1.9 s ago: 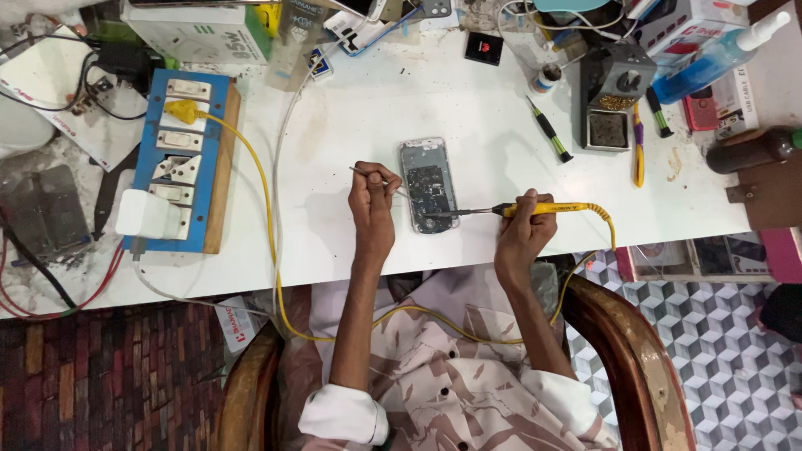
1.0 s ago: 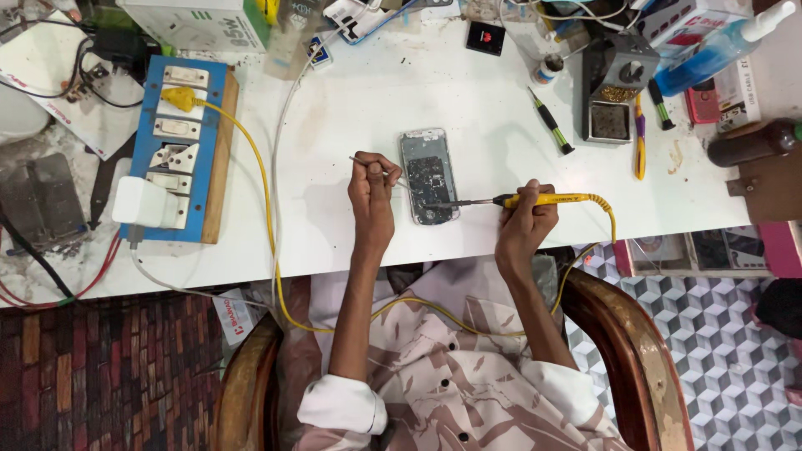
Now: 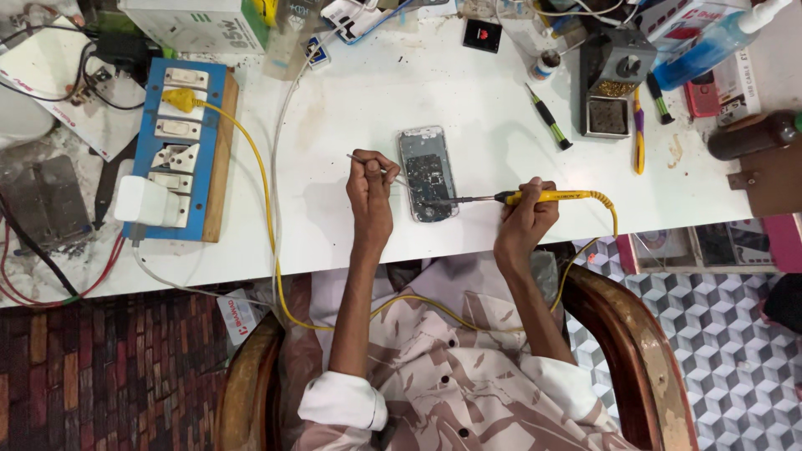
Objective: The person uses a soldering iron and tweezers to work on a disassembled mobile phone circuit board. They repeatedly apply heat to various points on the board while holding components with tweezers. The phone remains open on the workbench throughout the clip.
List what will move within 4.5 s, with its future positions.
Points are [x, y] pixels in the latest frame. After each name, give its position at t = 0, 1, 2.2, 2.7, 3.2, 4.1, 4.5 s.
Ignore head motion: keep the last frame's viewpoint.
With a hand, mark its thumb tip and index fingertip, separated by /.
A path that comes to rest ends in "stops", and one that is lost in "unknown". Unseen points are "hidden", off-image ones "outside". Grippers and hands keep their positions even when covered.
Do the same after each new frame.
yellow soldering iron: [521, 197] [524, 207] [556, 207] [527, 211] [520, 212] stops
right hand: [539, 177]/[524, 194] [544, 190]/[528, 206] [570, 191]/[554, 220] [541, 194]/[532, 210] [532, 197]/[522, 210] [532, 198]/[522, 211] [524, 196]/[518, 212]

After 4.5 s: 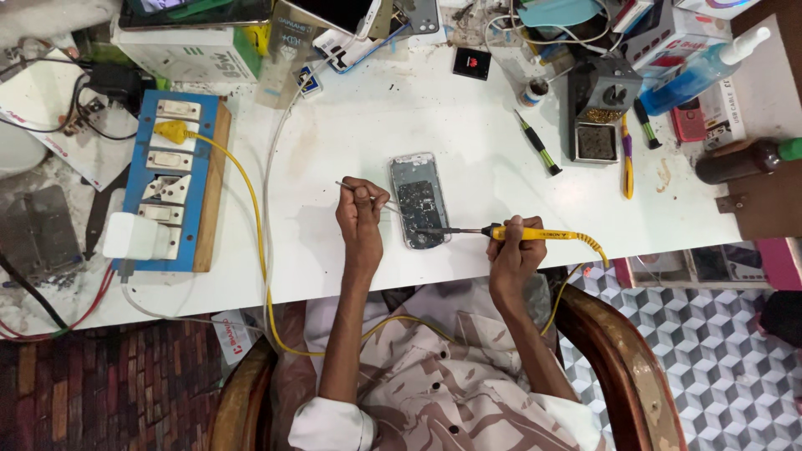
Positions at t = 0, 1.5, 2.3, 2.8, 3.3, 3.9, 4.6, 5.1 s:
right hand: [516, 217]/[510, 232] [516, 212]/[507, 225] [519, 212]/[510, 226] [531, 215]/[521, 229] [527, 219]/[516, 230] [535, 222]/[522, 239] [524, 214]/[516, 231] [519, 212]/[509, 227]

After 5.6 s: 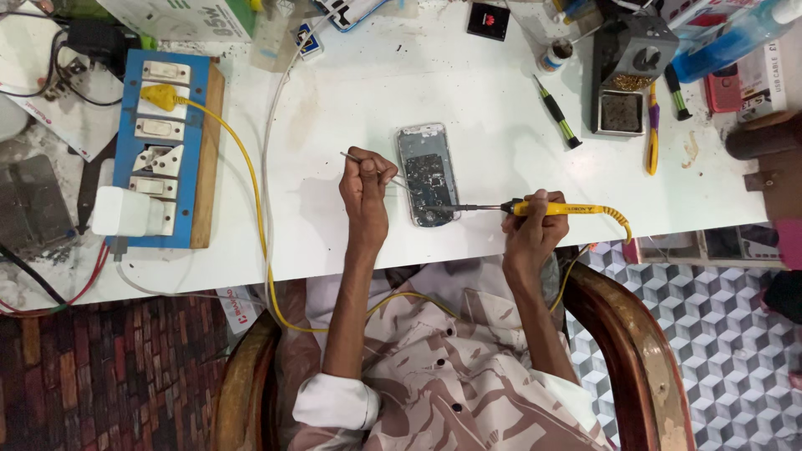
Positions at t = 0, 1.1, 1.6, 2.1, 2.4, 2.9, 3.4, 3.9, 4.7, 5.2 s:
yellow soldering iron: [528, 208] [531, 209] [533, 208] [535, 207] [551, 202] [544, 189] [540, 192] [540, 196] [544, 194] [544, 189]
right hand: [543, 191]/[531, 205] [547, 192]/[534, 207] [550, 191]/[535, 205] [553, 190]/[538, 205] [572, 187]/[557, 201] [562, 172]/[546, 191] [560, 176]/[545, 191] [559, 179]/[544, 193] [564, 180]/[547, 192] [560, 172]/[545, 190]

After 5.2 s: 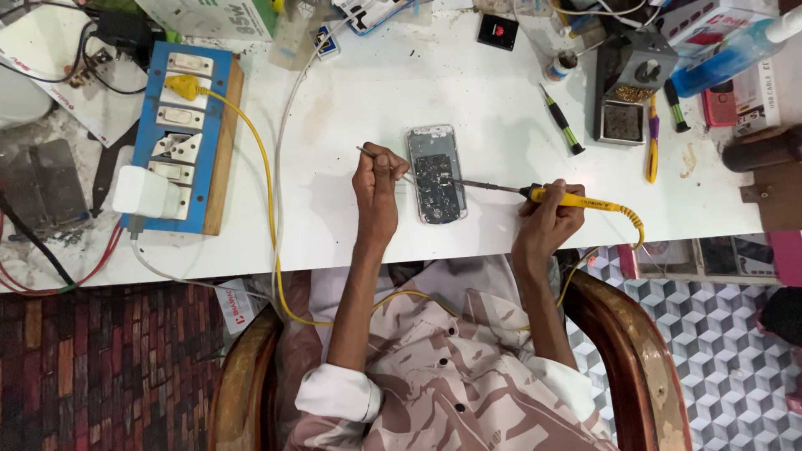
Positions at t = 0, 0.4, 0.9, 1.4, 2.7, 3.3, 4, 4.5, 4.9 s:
right hand: [562, 179]/[548, 196] [569, 184]/[555, 200] [546, 180]/[537, 198] [543, 176]/[533, 194] [563, 169]/[547, 180] [569, 176]/[554, 185] [562, 169]/[546, 180] [567, 174]/[550, 189] [568, 179]/[554, 193]

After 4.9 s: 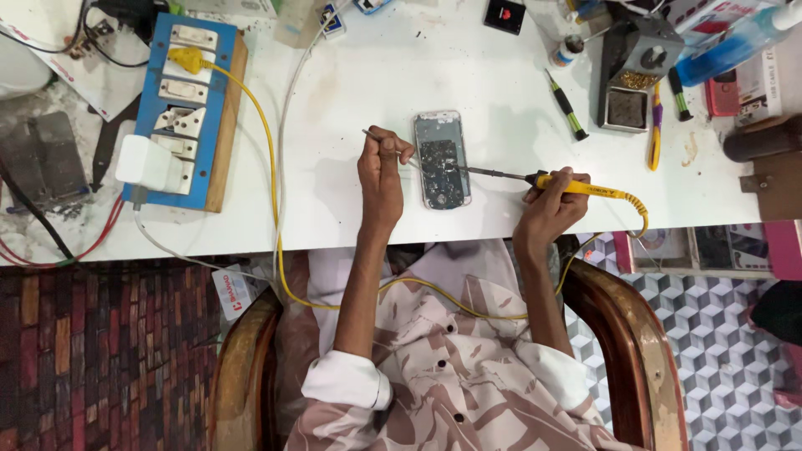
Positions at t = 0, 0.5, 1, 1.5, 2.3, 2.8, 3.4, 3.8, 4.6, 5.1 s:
yellow soldering iron: [551, 183] [549, 181] [549, 184] [550, 182] [555, 192] [531, 198] [522, 208] [517, 196] [517, 194] [536, 197]
left hand: [387, 136]/[398, 149] [384, 136]/[394, 151] [384, 137]/[394, 152] [385, 140]/[395, 155] [386, 142]/[396, 156] [386, 144]/[395, 159] [385, 150]/[393, 165] [379, 148]/[389, 163] [389, 153]/[395, 171] [388, 154]/[395, 171]
right hand: [570, 167]/[555, 181] [569, 165]/[549, 178] [567, 170]/[550, 180] [570, 168]/[552, 181] [575, 178]/[561, 187] [545, 181]/[535, 196] [533, 192]/[525, 203] [528, 179]/[517, 193] [527, 176]/[516, 191] [552, 183]/[538, 195]

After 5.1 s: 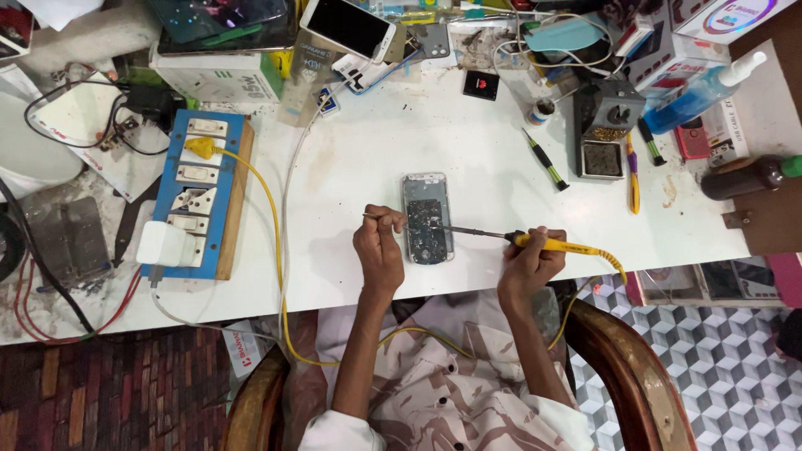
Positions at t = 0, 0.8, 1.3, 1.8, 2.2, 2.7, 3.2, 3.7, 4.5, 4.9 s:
yellow soldering iron: [530, 241] [529, 245] [526, 243] [523, 237] [544, 225] [535, 226] stops
metal tweezers: [386, 219] [381, 222] [382, 224] [387, 231] [371, 208] [391, 202] [406, 203] [391, 207] stops
left hand: [384, 211]/[392, 225] [377, 215]/[388, 225] [382, 218]/[392, 228] [387, 223]/[400, 230] [357, 197]/[377, 205] [363, 188]/[384, 197] [385, 178]/[389, 170] [383, 192]/[391, 189] [386, 198]/[394, 199] [392, 198]/[397, 204]
right hand: [544, 227]/[532, 239] [546, 231]/[531, 241] [538, 230]/[525, 239] [534, 222]/[523, 235] [561, 212]/[544, 220] [549, 210]/[537, 221] stops

